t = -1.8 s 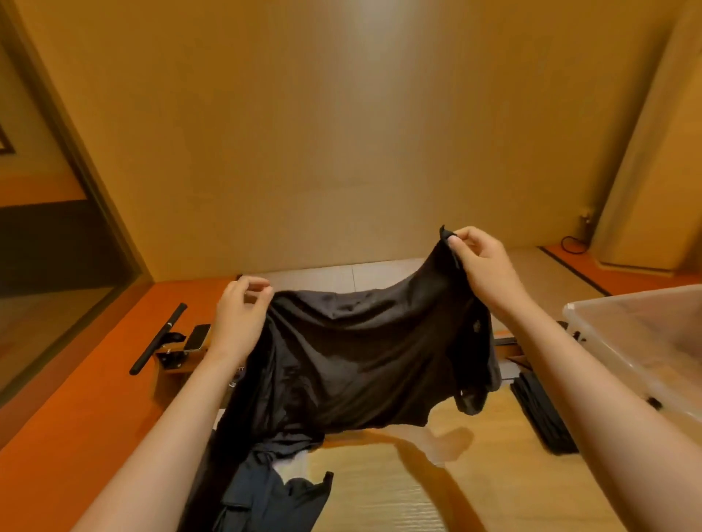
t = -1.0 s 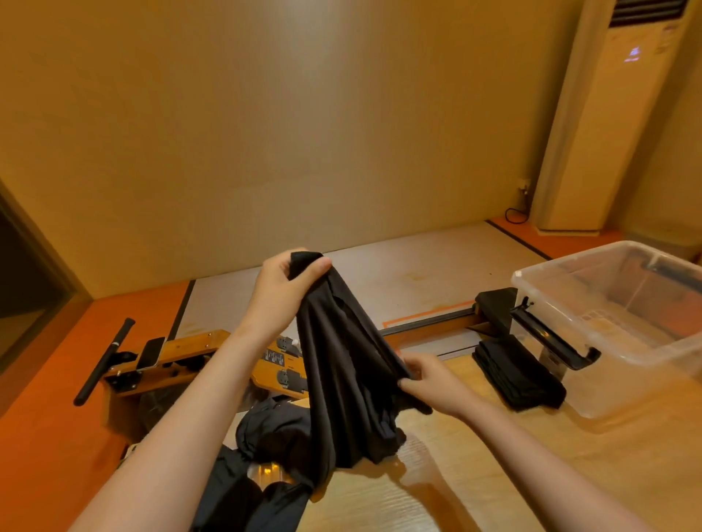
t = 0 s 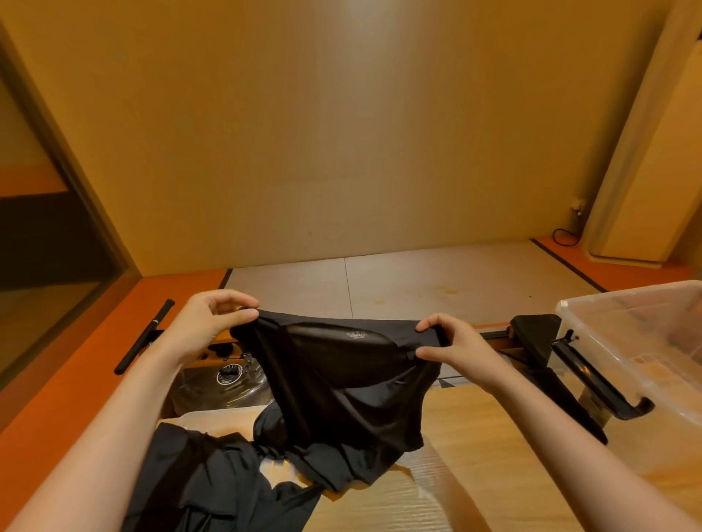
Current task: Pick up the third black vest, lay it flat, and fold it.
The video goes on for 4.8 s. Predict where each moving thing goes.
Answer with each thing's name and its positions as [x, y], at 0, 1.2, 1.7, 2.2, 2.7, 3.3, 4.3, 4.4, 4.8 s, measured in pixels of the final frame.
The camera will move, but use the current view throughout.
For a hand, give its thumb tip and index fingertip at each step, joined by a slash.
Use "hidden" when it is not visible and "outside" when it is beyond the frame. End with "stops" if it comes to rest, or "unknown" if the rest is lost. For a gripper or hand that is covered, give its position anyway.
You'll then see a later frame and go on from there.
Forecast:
black V-neck vest: [340, 400] [301, 425] [278, 446] [275, 420] [283, 403] [305, 377] [417, 287] [453, 289] outside
left hand: [256, 313]/[260, 304] [298, 318]/[283, 310] [265, 358]/[271, 347] [235, 309]/[236, 307] [178, 291]/[179, 293] [193, 265]/[191, 271] outside outside outside
right hand: [417, 348]/[414, 335] [341, 376]/[340, 384] [312, 420]/[319, 415] [320, 398]/[320, 396] [369, 330]/[363, 343] [396, 265]/[401, 278] outside outside outside

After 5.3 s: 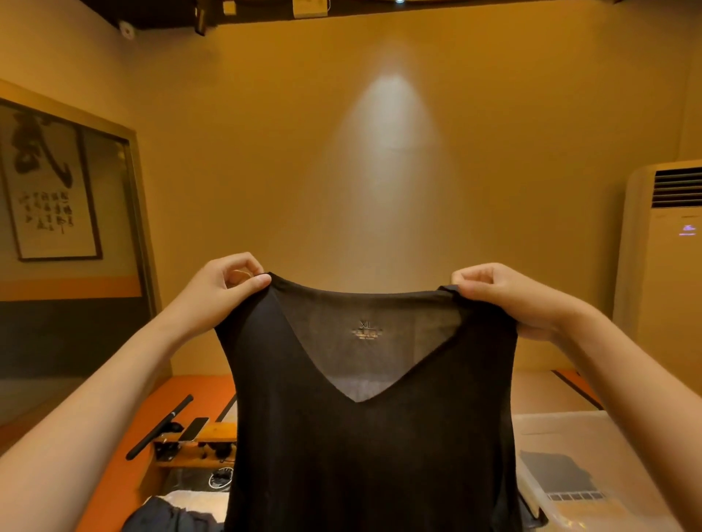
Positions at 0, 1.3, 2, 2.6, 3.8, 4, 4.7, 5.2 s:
black V-neck vest: [371, 450] [363, 412] [350, 424] [344, 503] outside outside outside outside
left hand: [272, 274]/[269, 282] [262, 258]/[255, 258] [291, 307]/[282, 310] [324, 410]/[317, 412] outside outside outside outside
right hand: [447, 287]/[468, 306] [445, 238]/[445, 244] [405, 302]/[409, 309] [388, 408]/[393, 418] outside outside outside outside

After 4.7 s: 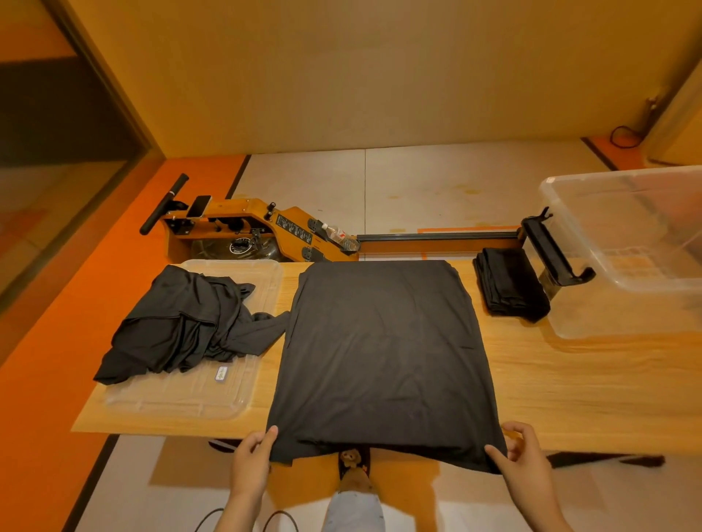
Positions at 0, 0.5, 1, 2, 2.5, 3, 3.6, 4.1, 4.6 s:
black V-neck vest: [384, 356] [386, 366] [389, 373] [376, 300] [374, 160] [399, 257] [402, 376] [402, 383] [406, 377]
left hand: [275, 428]/[273, 452] [250, 439]/[263, 444] [255, 452]/[259, 453] [228, 273]/[227, 273] [180, 52]/[186, 56] [214, 261]/[216, 261] [233, 448]/[236, 439] [230, 447]/[240, 438] [230, 423]/[243, 421]
right hand: [485, 450]/[502, 433] [521, 451]/[522, 450] [521, 466]/[524, 461] [524, 248]/[524, 247] [574, 24]/[579, 24] [590, 214]/[581, 221] [592, 419]/[579, 408] [582, 443]/[569, 425] [599, 411]/[592, 423]

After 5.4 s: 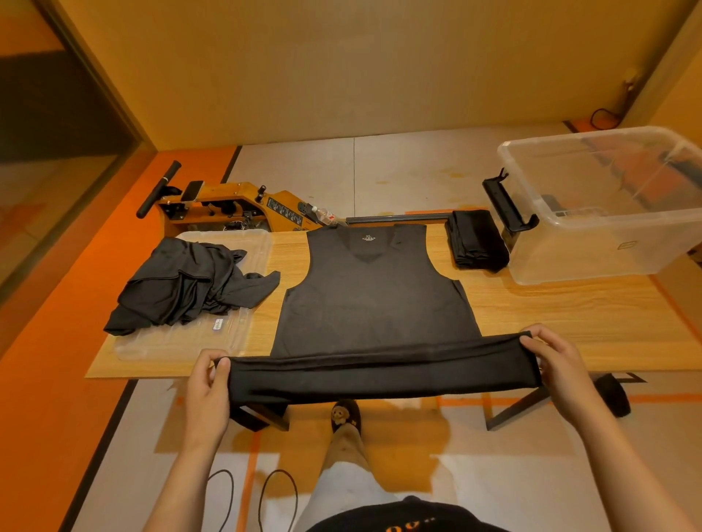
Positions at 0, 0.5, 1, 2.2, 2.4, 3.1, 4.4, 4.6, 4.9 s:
black V-neck vest: [375, 318] [373, 335] [369, 304] [366, 268] [366, 271] [372, 285] [358, 267] [352, 241] [328, 235]
left hand: [227, 360]/[237, 364] [231, 377]/[239, 383] [231, 322]/[239, 325] [317, 263]/[307, 245] [322, 295]/[312, 283] [316, 338]/[305, 306] [253, 263]/[261, 258] [229, 216]/[237, 208] [180, 176]/[189, 173]
right hand: [521, 331]/[515, 346] [522, 363]/[513, 366] [504, 298]/[505, 310] [385, 261]/[388, 245] [367, 304]/[370, 288] [392, 370]/[415, 332] [460, 239]/[455, 234] [468, 195]/[463, 189] [452, 175]/[444, 179]

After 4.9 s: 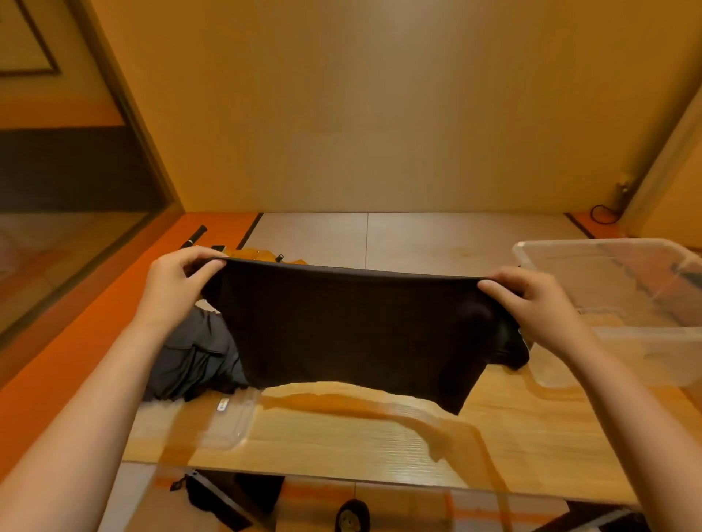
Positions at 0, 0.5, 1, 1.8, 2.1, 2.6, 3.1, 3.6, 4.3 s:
black V-neck vest: [356, 331] [375, 353] [393, 380] [391, 386] [389, 388] [384, 396] [382, 393] [381, 377] [381, 378]
left hand: [221, 262]/[230, 260] [325, 236]/[320, 237] [380, 394]/[361, 374] [373, 510]/[365, 448] [330, 506]/[356, 446] [303, 494]/[318, 475] [312, 462]/[314, 469] [332, 394]/[332, 394] [336, 414]/[333, 399]
right hand: [481, 284]/[473, 287] [483, 327]/[475, 338] [430, 387]/[428, 371] [418, 463]/[427, 428] [421, 499]/[434, 433] [465, 525]/[439, 474] [456, 511]/[435, 473] [427, 393]/[437, 389] [447, 388]/[441, 396]

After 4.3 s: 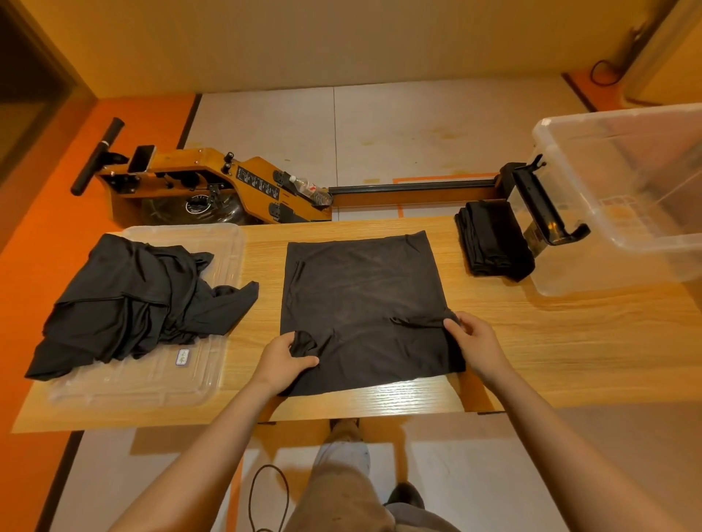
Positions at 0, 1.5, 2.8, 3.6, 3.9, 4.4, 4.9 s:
black V-neck vest: [367, 313] [369, 316] [367, 286] [362, 281] [361, 281] [357, 290] [364, 310]
left hand: [319, 356]/[313, 338] [307, 383]/[304, 389] [300, 251]/[300, 257] [309, 245]/[292, 230] [369, 295]/[347, 267] [364, 343]/[361, 312] [372, 416]/[354, 364]
right hand: [446, 319]/[438, 327] [453, 366]/[457, 363] [432, 241]/[429, 242] [425, 255]/[437, 244] [405, 305]/[402, 288] [382, 331]/[383, 307] [378, 395]/[385, 346]

